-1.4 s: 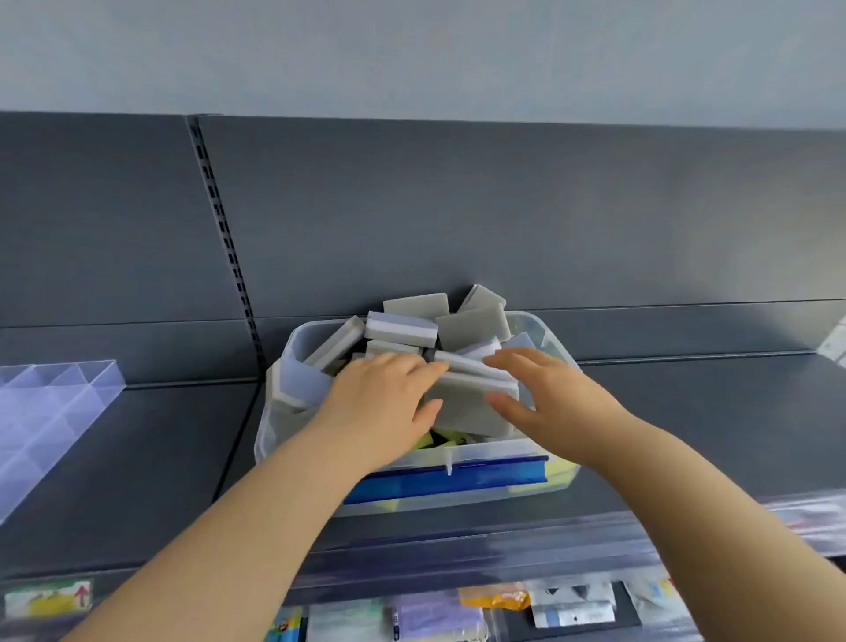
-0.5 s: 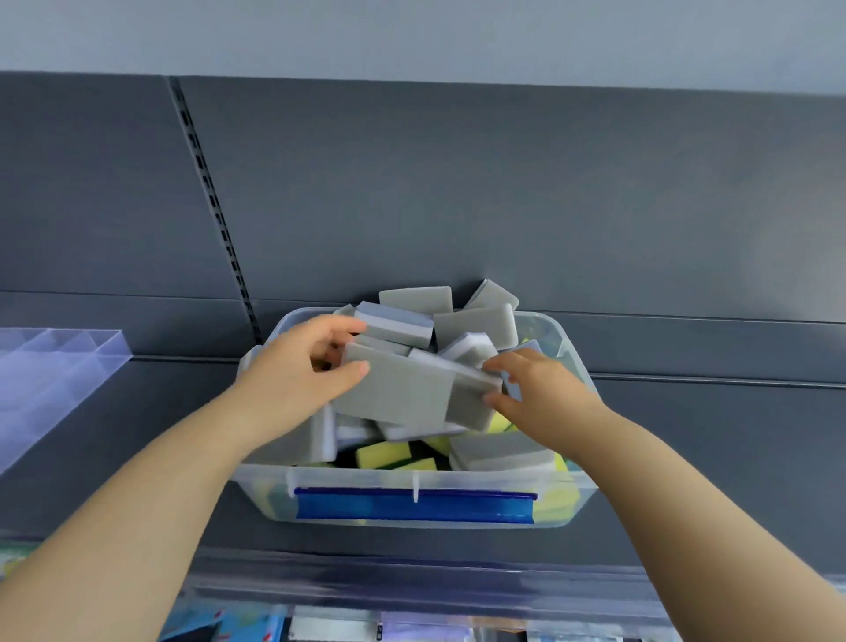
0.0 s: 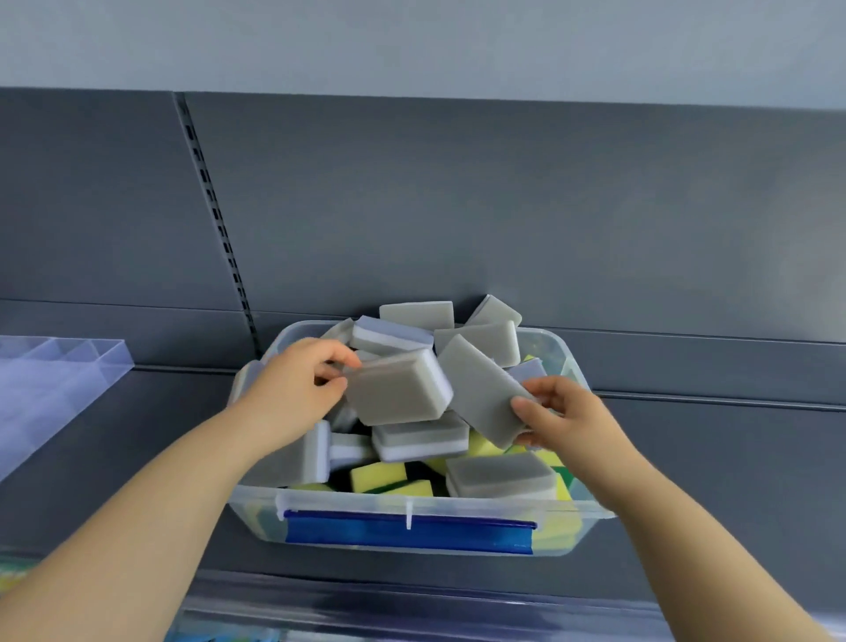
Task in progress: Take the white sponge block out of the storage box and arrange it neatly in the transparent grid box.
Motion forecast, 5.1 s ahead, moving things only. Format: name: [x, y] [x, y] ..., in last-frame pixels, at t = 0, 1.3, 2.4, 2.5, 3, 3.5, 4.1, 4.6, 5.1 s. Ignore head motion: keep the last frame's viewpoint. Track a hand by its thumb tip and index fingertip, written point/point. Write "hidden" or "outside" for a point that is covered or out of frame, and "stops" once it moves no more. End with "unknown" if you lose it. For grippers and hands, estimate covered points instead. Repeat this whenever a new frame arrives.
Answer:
white-grey sponge block: [398, 387] [382, 373] outside outside outside outside [5, 317] [38, 335] [51, 341]
white-grey sponge block: [484, 390] [493, 362] outside outside [41, 318] [70, 332] [87, 346] [100, 351] [98, 349]
left hand: [345, 374]/[365, 363] [397, 362]/[388, 330] outside outside outside outside outside/[15, 286] [30, 326]/[50, 308] [42, 334]/[63, 315]
right hand: [514, 402]/[513, 392] [506, 385]/[531, 356] outside outside [31, 317]/[35, 286] [59, 321]/[69, 300] [76, 333]/[83, 311] [93, 347]/[92, 325] [86, 357]/[86, 324]

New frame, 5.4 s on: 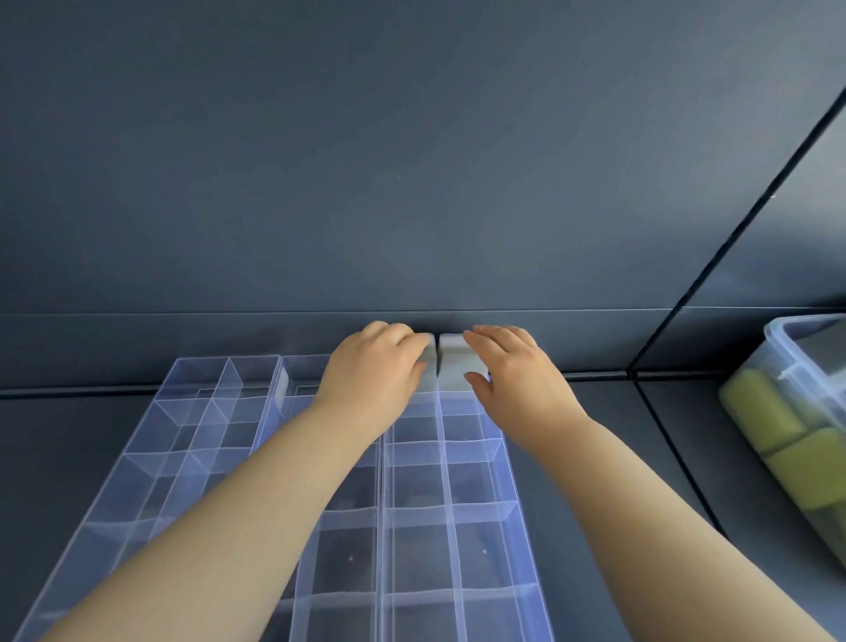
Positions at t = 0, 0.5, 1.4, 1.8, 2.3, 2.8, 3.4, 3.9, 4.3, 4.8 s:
left hand: [410, 374]/[413, 355] [478, 482]/[464, 453] outside outside outside outside outside outside outside outside
right hand: [476, 383]/[473, 344] [510, 463]/[502, 410] outside outside outside outside outside outside outside outside

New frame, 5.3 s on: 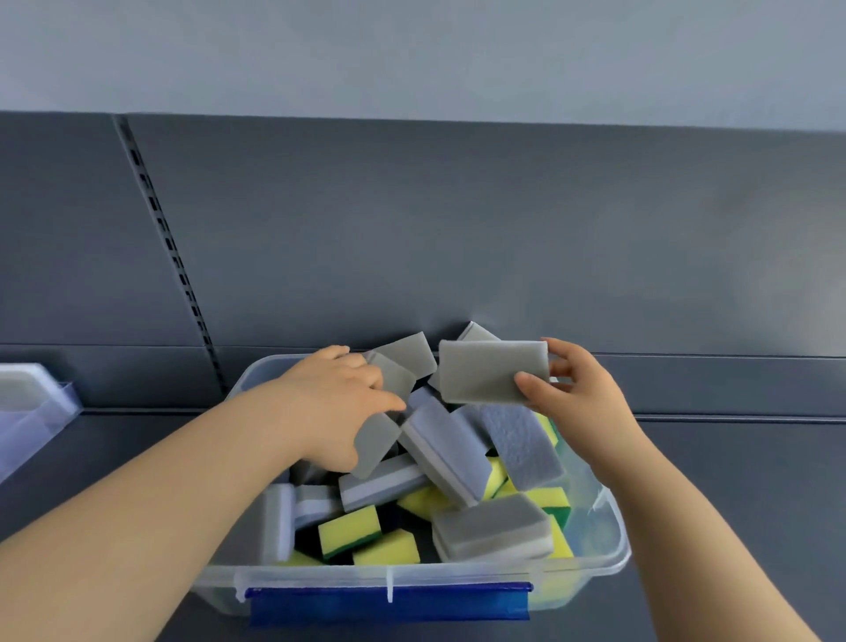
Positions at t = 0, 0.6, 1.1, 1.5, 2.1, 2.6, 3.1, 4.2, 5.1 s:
white-grey sponge block: [371, 441] [404, 390] [347, 421] outside outside outside outside outside outside
white-grey sponge block: [493, 372] [505, 367] [468, 395] [113, 542] outside outside outside outside [3, 427]
left hand: [361, 438]/[417, 391] [414, 389]/[430, 323] [375, 439]/[371, 364] outside outside outside outside outside outside
right hand: [516, 376]/[532, 341] [530, 380]/[549, 341] [494, 423]/[518, 367] [83, 628]/[176, 476] outside outside outside outside outside

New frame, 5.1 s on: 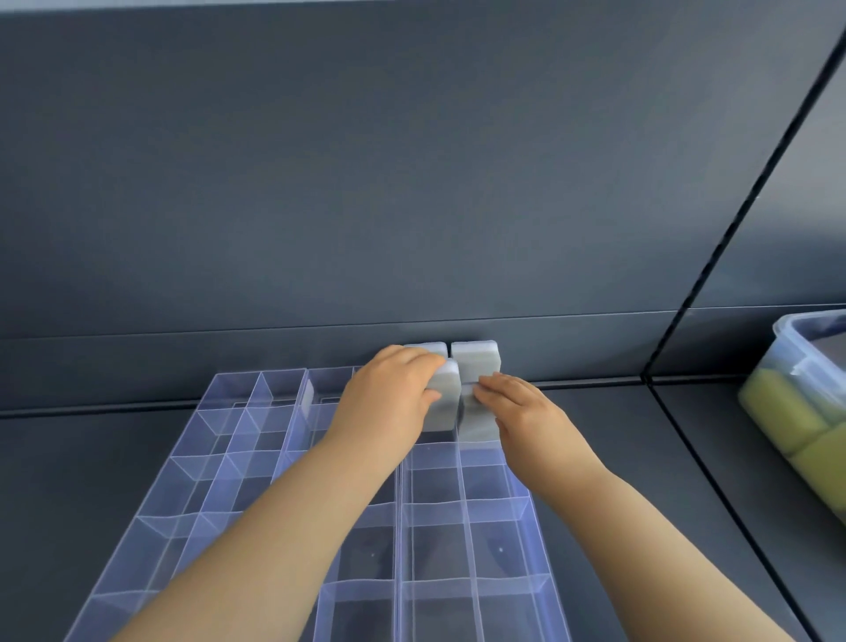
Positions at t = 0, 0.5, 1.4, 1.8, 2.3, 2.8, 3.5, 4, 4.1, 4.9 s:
white-grey sponge block: [440, 394] [442, 405] [433, 403] [425, 417] [425, 417] [425, 417] hidden hidden hidden hidden
left hand: [436, 377]/[442, 341] [437, 384]/[444, 352] [452, 436]/[450, 418] [462, 547]/[454, 509] outside outside outside outside outside outside
right hand: [516, 440]/[481, 399] [517, 443]/[483, 403] [489, 447]/[484, 391] [510, 543]/[501, 474] outside outside unknown

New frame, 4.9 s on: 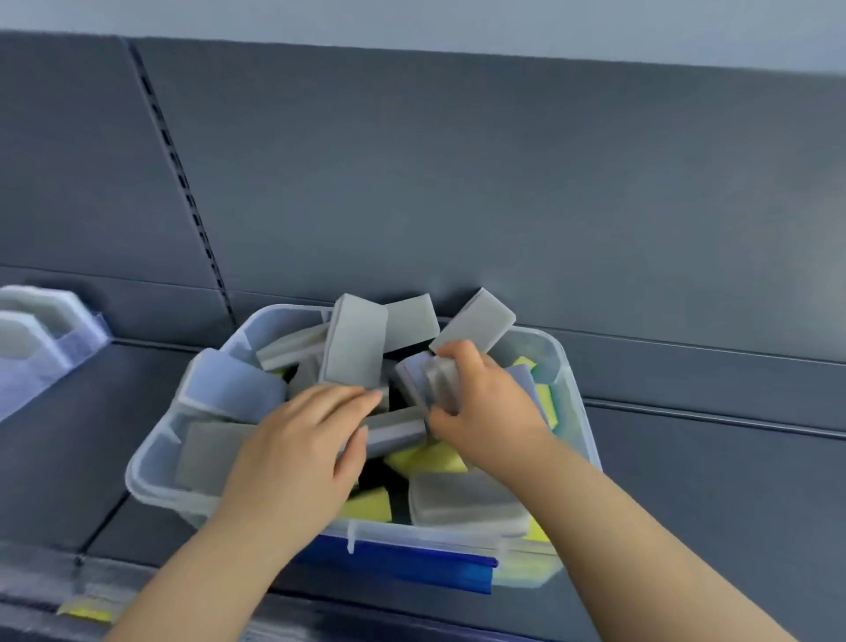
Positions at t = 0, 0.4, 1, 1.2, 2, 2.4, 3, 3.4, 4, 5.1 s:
white-grey sponge block: [354, 343] [360, 337] [367, 351] [383, 343] [386, 363] [408, 397] [434, 410] [430, 411] [156, 451] outside
white-grey sponge block: [446, 384] [537, 415] [482, 423] [479, 407] [508, 376] [515, 421] [522, 429] [520, 421] [387, 421] outside
left hand: [362, 427]/[377, 397] [365, 354]/[363, 312] [385, 359]/[355, 312] [375, 363]/[351, 292] [371, 320]/[355, 283] [407, 397]/[399, 318] [435, 420]/[472, 379] [425, 423]/[460, 384] [89, 497]/[93, 441] outside
right hand: [435, 401]/[436, 348] [536, 399]/[560, 356] [479, 457]/[498, 416] [476, 447]/[498, 408] [526, 379]/[560, 325] [514, 411]/[509, 355] [525, 425]/[524, 368] [523, 420]/[524, 368] [392, 454]/[382, 396] outside

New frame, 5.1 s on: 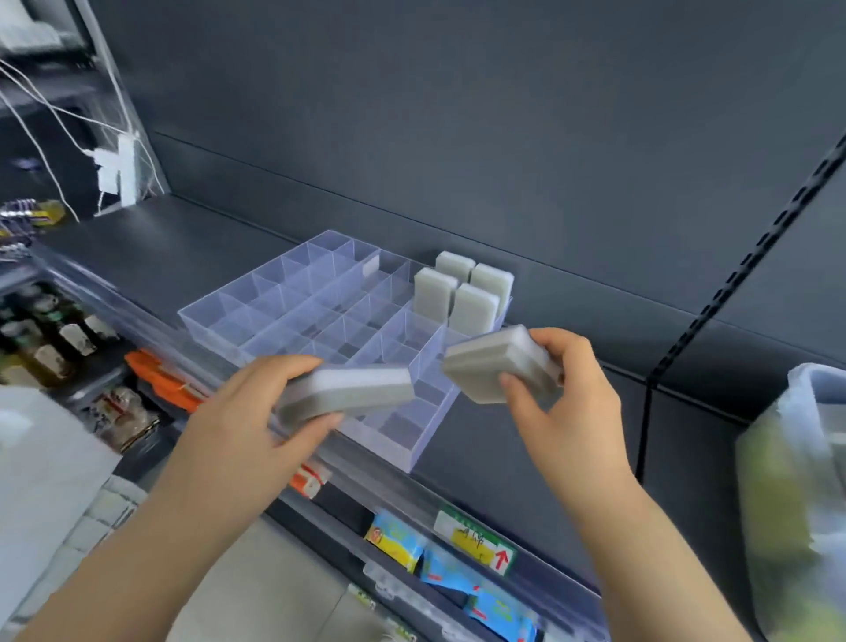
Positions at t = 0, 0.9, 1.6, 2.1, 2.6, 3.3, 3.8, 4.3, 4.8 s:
white-grey sponge block: [346, 392] [320, 262] [401, 289] [415, 315] [413, 317] [413, 317] [413, 317] [413, 317] hidden
white-grey sponge block: [500, 365] [440, 327] [443, 331] [446, 334] [447, 331] [447, 331] [447, 331] [447, 331] hidden
left hand: [334, 426]/[327, 373] [308, 274]/[320, 243] [391, 303]/[408, 267] [424, 308]/[446, 280] [418, 316]/[427, 290] [337, 380]/[359, 367] [274, 510]/[316, 484] outside outside
right hand: [506, 377]/[522, 341] [447, 329]/[452, 305] [457, 349]/[454, 316] [455, 362]/[452, 324] [446, 323]/[457, 293] [378, 399]/[404, 368] [349, 607]/[394, 556] outside unknown

